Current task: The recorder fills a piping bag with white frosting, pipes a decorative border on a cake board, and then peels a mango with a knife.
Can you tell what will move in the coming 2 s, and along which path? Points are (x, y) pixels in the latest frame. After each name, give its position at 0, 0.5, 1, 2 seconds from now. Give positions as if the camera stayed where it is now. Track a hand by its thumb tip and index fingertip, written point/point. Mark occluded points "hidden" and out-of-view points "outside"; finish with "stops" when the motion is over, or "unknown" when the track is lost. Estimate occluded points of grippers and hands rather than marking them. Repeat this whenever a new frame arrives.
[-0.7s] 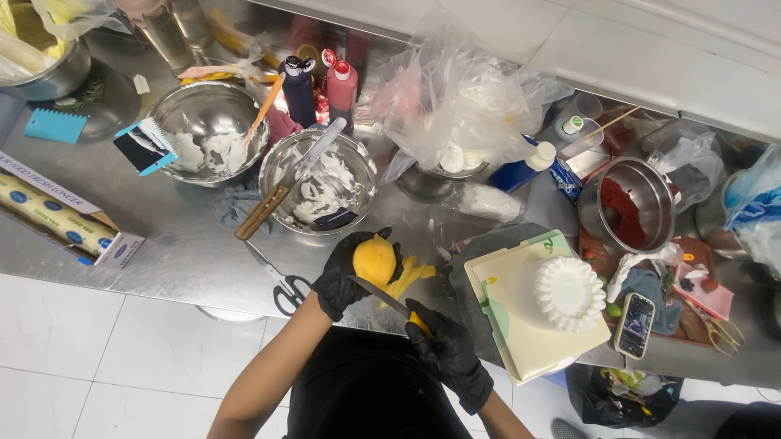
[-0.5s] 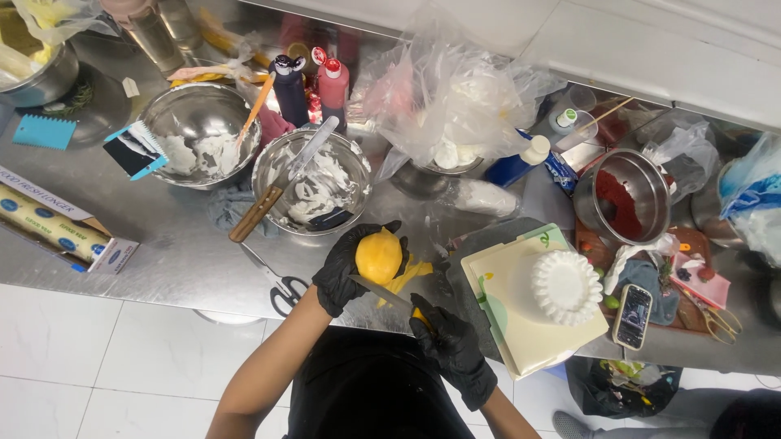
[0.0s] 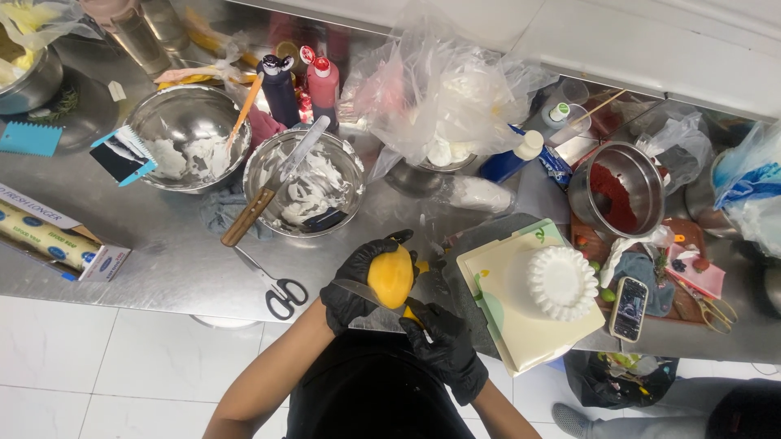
peeled yellow mango: (390, 277) (393, 286) (386, 300) (389, 293)
yellow-handled knife: (388, 304) (391, 296) (395, 297) (400, 266)
left hand: (389, 245)/(410, 234) (386, 250)/(401, 233) (387, 257)/(412, 247) (375, 252)/(409, 239)
right hand: (406, 323)/(408, 300) (412, 316)/(413, 294) (423, 316)/(423, 297) (422, 302)/(427, 266)

